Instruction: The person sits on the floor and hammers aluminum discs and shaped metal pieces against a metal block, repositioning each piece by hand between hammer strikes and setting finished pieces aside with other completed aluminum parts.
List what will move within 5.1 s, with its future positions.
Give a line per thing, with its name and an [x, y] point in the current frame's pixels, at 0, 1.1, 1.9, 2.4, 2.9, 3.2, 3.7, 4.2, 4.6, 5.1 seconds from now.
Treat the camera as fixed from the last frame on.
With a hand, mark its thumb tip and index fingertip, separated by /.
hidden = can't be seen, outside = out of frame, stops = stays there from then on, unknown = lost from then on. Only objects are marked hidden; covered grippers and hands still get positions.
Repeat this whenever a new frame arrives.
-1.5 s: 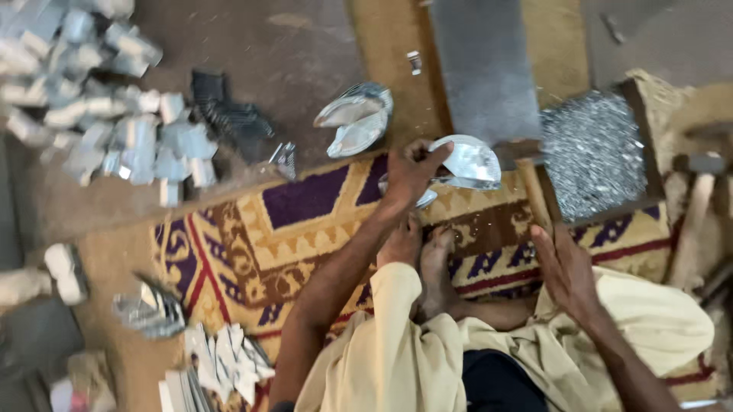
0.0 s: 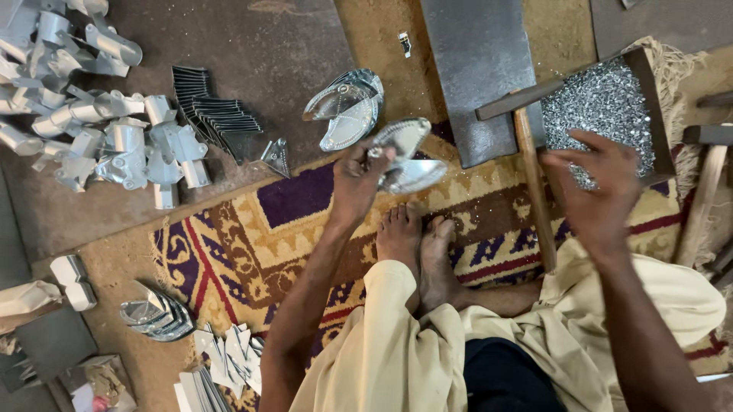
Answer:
wooden-handled hammer: [528, 158] [546, 177] [537, 178] [547, 179] [538, 163] stops
rounded aluminum corner piece: [407, 157] [453, 148] [457, 145] [456, 144] [445, 155] [412, 147] [401, 164] [412, 149] [408, 133] [407, 141]
left hand: [389, 152]/[390, 144] [436, 136]/[435, 143] [440, 133]/[433, 144] [440, 136]/[434, 144] [414, 160]/[411, 146] [416, 154]/[412, 139] [392, 144]/[395, 136] [412, 152]/[402, 137] [411, 130]/[403, 120] [404, 138]/[395, 128]
right hand: [548, 162]/[551, 159] [552, 207]/[542, 230] [536, 217]/[543, 215] [541, 214]/[538, 223] [591, 125]/[599, 121] [590, 139]/[595, 138] [546, 150]/[547, 145] [503, 176]/[549, 136] [504, 169]/[513, 160] [462, 141]/[468, 130]

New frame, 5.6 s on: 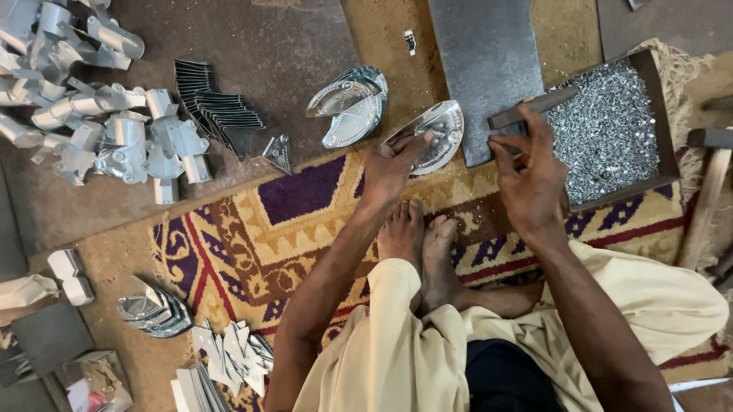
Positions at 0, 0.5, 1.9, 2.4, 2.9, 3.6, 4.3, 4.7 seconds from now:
wooden-handled hammer: [546, 162] [545, 164] [535, 188] [709, 221] [537, 174] [544, 159] [544, 159] [544, 167]
rounded aluminum corner piece: [429, 138] [456, 140] [471, 137] [461, 132] [449, 131] [441, 163] [440, 166] [456, 163]
left hand: [428, 140]/[422, 130] [451, 134]/[443, 122] [467, 129]/[457, 122] [458, 125]/[451, 117] [443, 132]/[434, 129] [418, 143]/[422, 148] [425, 147]/[424, 152] [440, 141]/[440, 146]
right hand: [496, 146]/[525, 108] [533, 184]/[557, 181] [531, 207]/[535, 215] [580, 232]/[572, 250] [532, 184]/[520, 216] [622, 148]/[639, 144] [489, 152]/[527, 105] [530, 191]/[560, 184]

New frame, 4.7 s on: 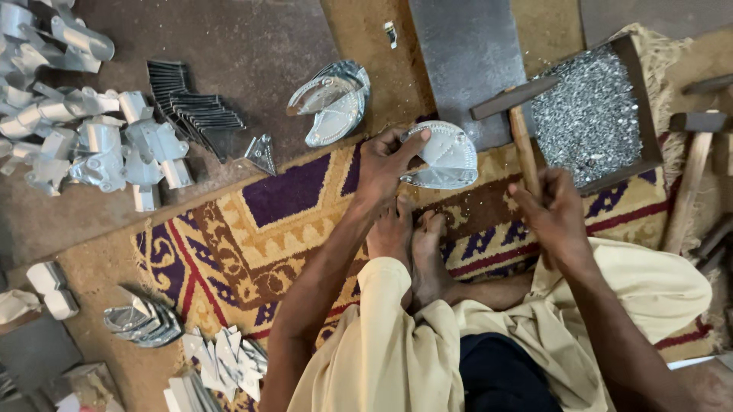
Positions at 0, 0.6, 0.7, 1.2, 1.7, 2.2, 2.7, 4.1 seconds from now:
wooden-handled hammer: [527, 157] [543, 190] [555, 197] [529, 189] [514, 174] [641, 178] [524, 160] [481, 146]
rounded aluminum corner piece: [441, 156] [452, 147] [452, 149] [453, 147] [453, 145] [455, 144] [449, 154] [326, 92]
left hand: [424, 134]/[424, 139] [434, 128]/[433, 136] [434, 129]/[433, 135] [437, 128]/[434, 137] [437, 125]/[434, 132] [437, 125]/[434, 133] [431, 135]/[428, 137] [322, 88]/[287, 65]
right hand: [515, 181]/[544, 173] [547, 222]/[538, 237] [550, 222]/[540, 229] [529, 208]/[528, 206] [526, 205]/[528, 212] [584, 223]/[568, 233] [520, 189]/[517, 216] [361, 128]/[384, 110]

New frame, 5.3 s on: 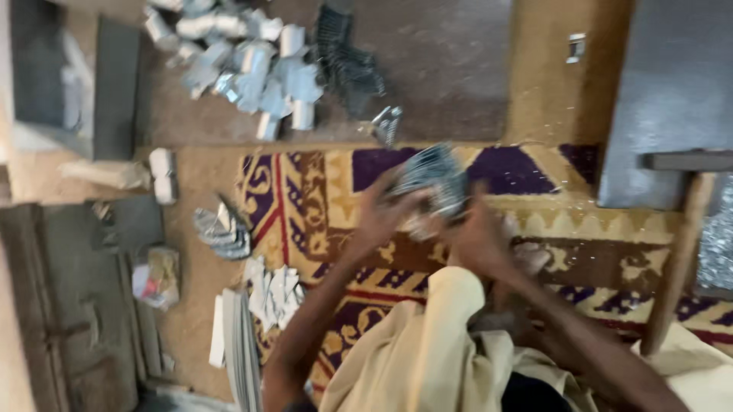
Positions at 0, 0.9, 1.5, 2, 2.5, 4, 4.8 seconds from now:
stack of riveted aluminum corners: [431, 187] [280, 203] stops
stack of folded aluminum corners: [223, 230] [223, 230] [220, 226] [199, 227] [352, 145] [510, 184] [477, 186]
left hand: [417, 195]/[405, 168] [277, 202]/[247, 192] [214, 214]/[224, 233] [185, 220]/[185, 234] [324, 162]/[329, 155] [490, 180]/[472, 155] [475, 210]/[464, 172]
right hand: [427, 222]/[445, 193] [374, 255]/[376, 249] [376, 250]/[380, 245] [385, 249]/[387, 238] [609, 251]/[652, 240] [529, 208]/[546, 174] [571, 226]/[598, 202]

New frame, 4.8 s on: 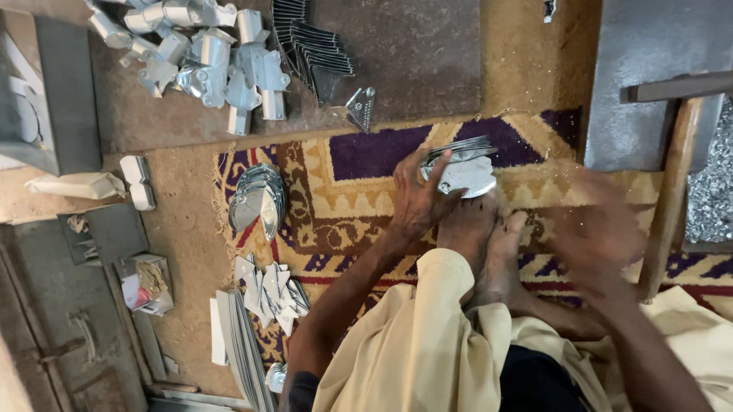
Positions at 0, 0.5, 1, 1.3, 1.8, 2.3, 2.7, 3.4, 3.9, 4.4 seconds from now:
wooden-handled hammer: [676, 169] [676, 169] [676, 169] [676, 169] [676, 169] [685, 161] [692, 206] [706, 214] [687, 225] [684, 185]
stack of folded aluminum corners: [460, 167] [471, 171] [494, 171] stops
rounded aluminum corner piece: hidden [475, 181] [476, 203] [474, 204] [527, 171] [581, 148] [579, 137] [588, 137] [583, 133] [553, 143]
left hand: [461, 190]/[446, 152] [458, 187]/[464, 158] [455, 198]/[468, 178] [451, 192]/[454, 182] [502, 161]/[501, 143] [572, 128]/[559, 137] [570, 124]/[559, 135] [576, 123]/[561, 133] [574, 121]/[558, 131] [529, 127]/[531, 110]
right hand: [559, 199]/[586, 171] [716, 194]/[714, 199] outside outside [632, 152]/[644, 139] [656, 210]/[663, 220] [680, 245]/[654, 265] [693, 247]/[709, 248] [666, 265]/[669, 256] [726, 188]/[694, 192]

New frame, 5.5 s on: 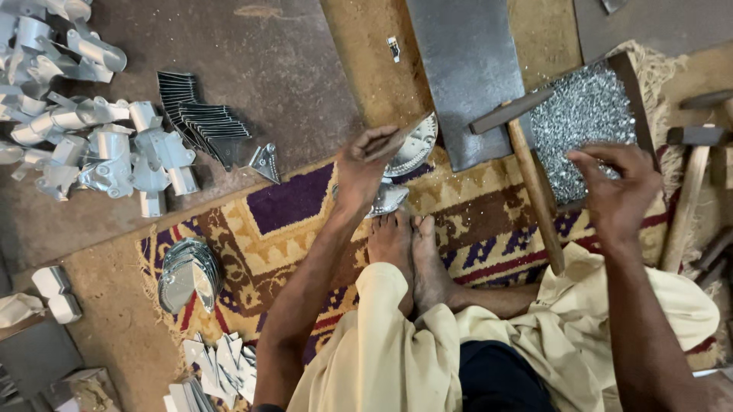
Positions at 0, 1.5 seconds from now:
wooden-handled hammer: [527, 166] [532, 198]
rounded aluminum corner piece: [410, 144] [444, 135]
left hand: [401, 140]/[396, 127] [440, 128]/[434, 127]
right hand: [571, 152]/[578, 151] [525, 218]/[527, 206]

